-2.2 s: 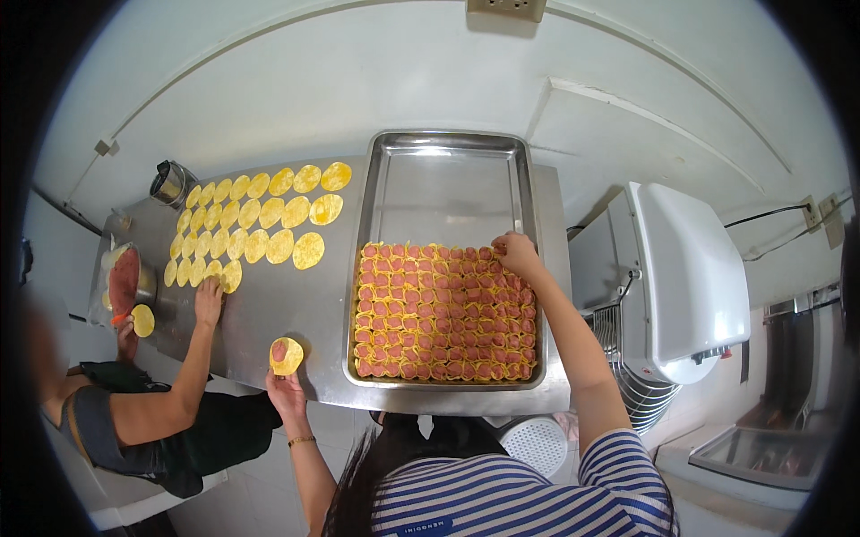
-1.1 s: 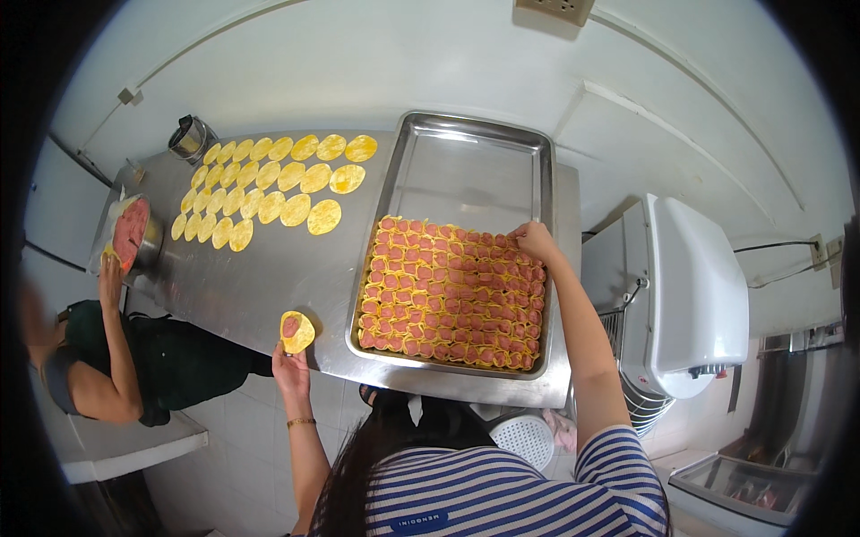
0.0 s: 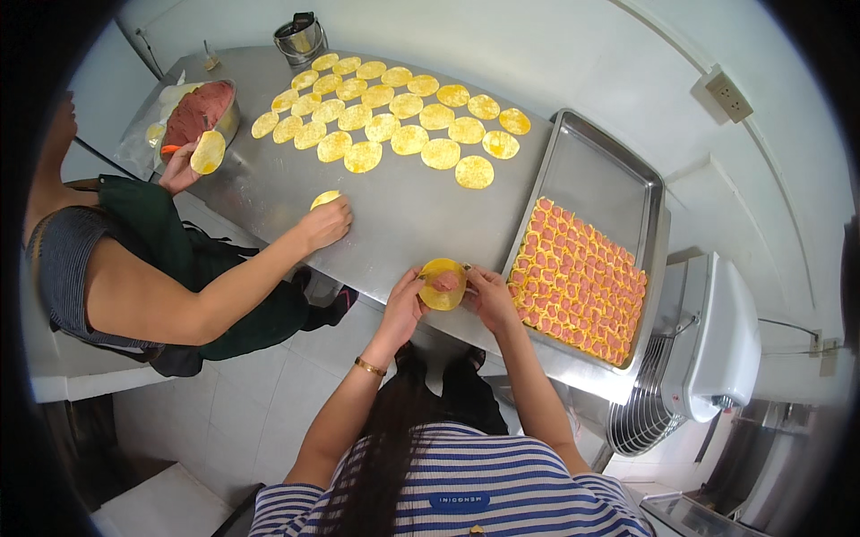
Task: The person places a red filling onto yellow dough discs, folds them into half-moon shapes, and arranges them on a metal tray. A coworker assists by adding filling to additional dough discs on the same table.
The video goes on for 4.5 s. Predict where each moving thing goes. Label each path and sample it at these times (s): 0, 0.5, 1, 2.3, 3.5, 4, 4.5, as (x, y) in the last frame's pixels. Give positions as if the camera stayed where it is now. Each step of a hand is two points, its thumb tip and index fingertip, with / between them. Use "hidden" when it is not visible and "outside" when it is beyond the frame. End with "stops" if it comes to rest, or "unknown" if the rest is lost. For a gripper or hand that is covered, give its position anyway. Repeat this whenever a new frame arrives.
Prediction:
yellow dough disc with red filling: (442, 283) (440, 285) (446, 283) (452, 284) (447, 307) stops
left hand: (421, 279)/(432, 268) (425, 284)/(427, 270) (425, 294)/(434, 273) (436, 292)/(438, 284) (435, 312)/(439, 295) (441, 316)/(438, 303) (442, 317)/(441, 304)
right hand: (466, 269)/(454, 268) (455, 287)/(455, 286) (461, 288)/(456, 284) (463, 300)/(467, 287) (463, 312)/(456, 291) (461, 311)/(456, 295) (463, 318)/(457, 300)

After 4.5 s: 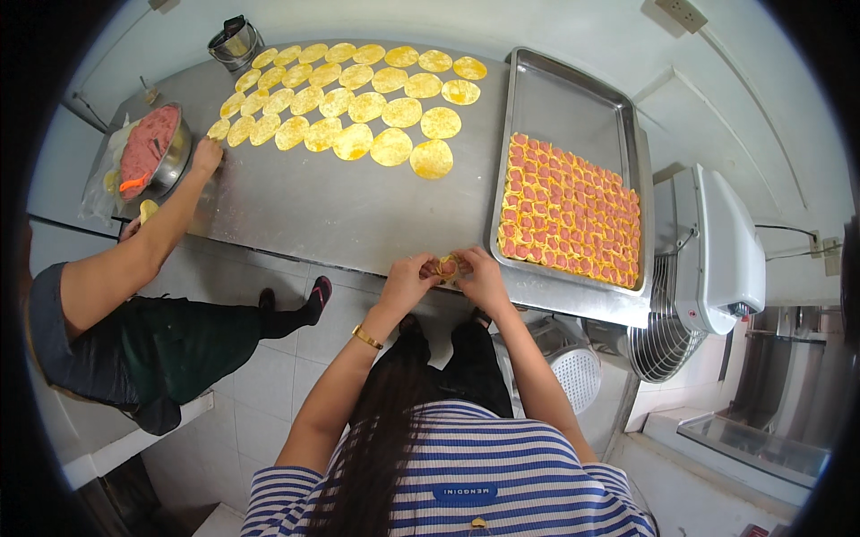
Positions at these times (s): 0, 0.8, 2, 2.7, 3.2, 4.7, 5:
yellow dough disc with red filling: (447, 267) (447, 266) (446, 259) (630, 176) (606, 182) stops
left hand: (441, 276)/(437, 263) (441, 274)/(439, 260) (431, 267)/(429, 252) (406, 258)/(397, 250) (401, 262)/(389, 257) stops
right hand: (463, 272)/(453, 255) (462, 269)/(453, 255) (459, 267)/(445, 245) (626, 183)/(628, 168) (611, 184)/(602, 175) stops

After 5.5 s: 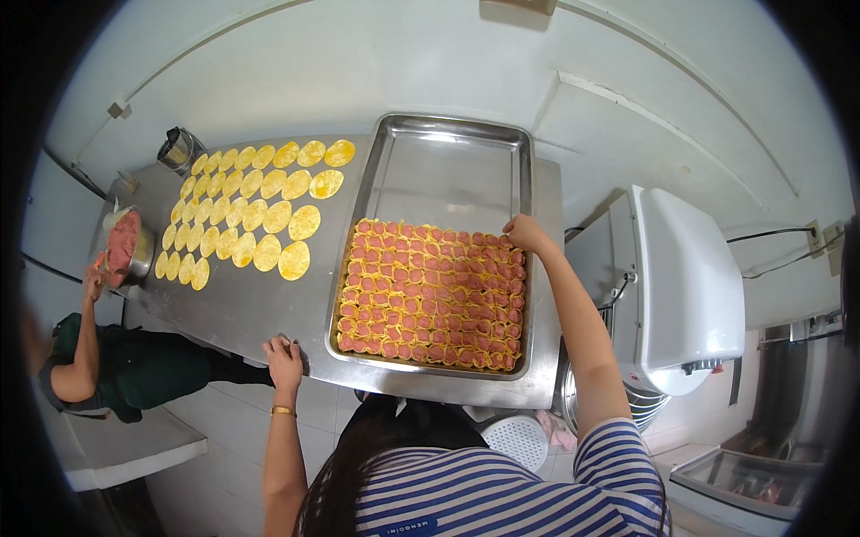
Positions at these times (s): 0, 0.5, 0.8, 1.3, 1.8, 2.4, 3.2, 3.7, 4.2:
left hand: (293, 344)/(283, 343) (295, 345)/(285, 342) (300, 343)/(291, 340) (311, 344)/(302, 340) (261, 353)/(259, 343) (278, 349)/(258, 318) (291, 341)/(269, 311) (353, 358)/(340, 320) (362, 362)/(351, 324)
right hand: (505, 239)/(504, 233) (511, 238)/(519, 234) (502, 232)/(494, 215) (384, 335)/(369, 326) (310, 341)/(303, 322) (290, 348)/(295, 316) (278, 339)/(281, 308) (282, 331)/(285, 306) (282, 329)/(285, 304)

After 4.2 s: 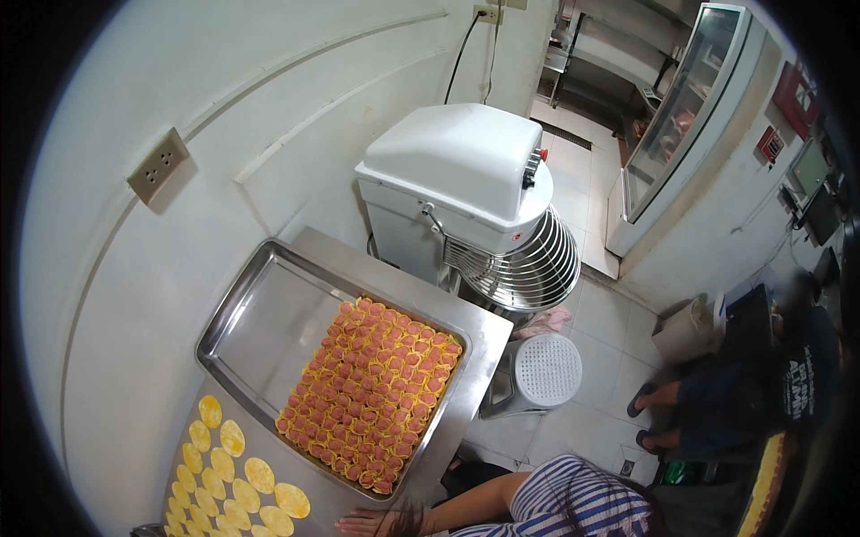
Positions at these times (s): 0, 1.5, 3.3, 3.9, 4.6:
yellow dough disc with red filling: outside outside outside (386, 518) (383, 513)
left hand: (410, 480)/(369, 477) outside outside/(352, 536) outside/(375, 533) (385, 536)/(373, 530)
right hand: outside/(332, 527) (374, 516)/(345, 502) (374, 525)/(371, 524) (389, 512)/(379, 508) (383, 504)/(372, 501)

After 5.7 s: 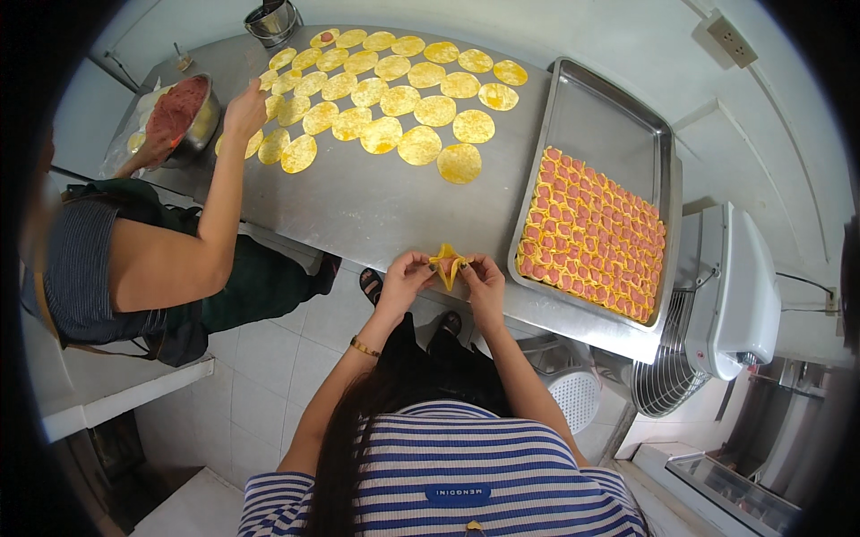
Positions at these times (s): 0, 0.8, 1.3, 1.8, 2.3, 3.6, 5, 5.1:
left hand: (429, 266)/(431, 261) (439, 277)/(440, 264) (451, 281)/(450, 261) (449, 280)/(444, 268) (450, 278)/(446, 264) (445, 273)/(446, 255) (451, 224)/(470, 225) (460, 223)/(478, 224)
right hand: (460, 267)/(461, 256) (460, 280)/(461, 254) (471, 274)/(465, 257) (474, 272)/(466, 255) (469, 272)/(460, 258) (474, 274)/(471, 251) (454, 247)/(456, 229) (469, 240)/(469, 219)

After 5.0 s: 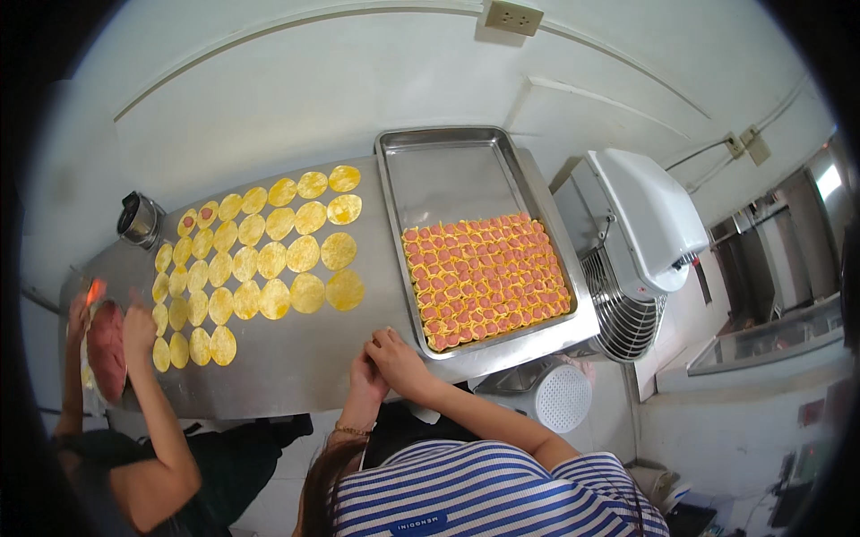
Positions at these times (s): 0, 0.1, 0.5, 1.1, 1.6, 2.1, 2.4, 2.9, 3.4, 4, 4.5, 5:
left hand: (365, 342)/(380, 334) (372, 336)/(386, 327) (422, 304)/(434, 291) (381, 371)/(385, 360) (382, 380)/(386, 370) (388, 378)/(386, 367) (389, 383)/(385, 372) (383, 384)/(382, 374) (380, 374)/(380, 365) stops
right hand: (377, 360)/(370, 346) (385, 349)/(375, 333) (443, 314)/(431, 301) (521, 204)/(515, 201) (524, 214)/(519, 213) (525, 218)/(518, 213) (528, 217)/(521, 217) (519, 221)/(505, 216) (511, 218)/(505, 213) (518, 219)/(510, 216) (534, 219)/(517, 215) (525, 217)/(506, 213)

